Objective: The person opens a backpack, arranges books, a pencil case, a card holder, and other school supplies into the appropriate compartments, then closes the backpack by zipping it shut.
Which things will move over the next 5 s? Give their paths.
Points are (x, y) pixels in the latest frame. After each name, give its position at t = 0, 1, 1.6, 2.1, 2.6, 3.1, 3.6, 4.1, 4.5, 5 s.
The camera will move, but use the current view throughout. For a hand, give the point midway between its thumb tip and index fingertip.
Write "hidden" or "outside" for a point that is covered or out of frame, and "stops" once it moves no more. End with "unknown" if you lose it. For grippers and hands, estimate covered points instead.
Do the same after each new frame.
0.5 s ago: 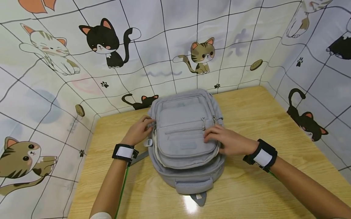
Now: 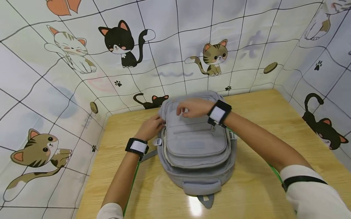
left hand: (167, 125) (162, 149) (167, 166) (176, 172) (182, 174) (172, 150) (175, 152) (182, 153) (191, 156) (192, 157)
right hand: (184, 116) (173, 113) (173, 113) (172, 113) (172, 113) (177, 145) (187, 176) (194, 176) (201, 177) (210, 175)

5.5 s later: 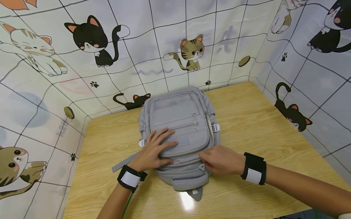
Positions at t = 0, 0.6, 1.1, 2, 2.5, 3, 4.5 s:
right hand: (210, 163) (220, 150) (221, 140) (216, 124) (215, 119) (212, 110) (211, 121)

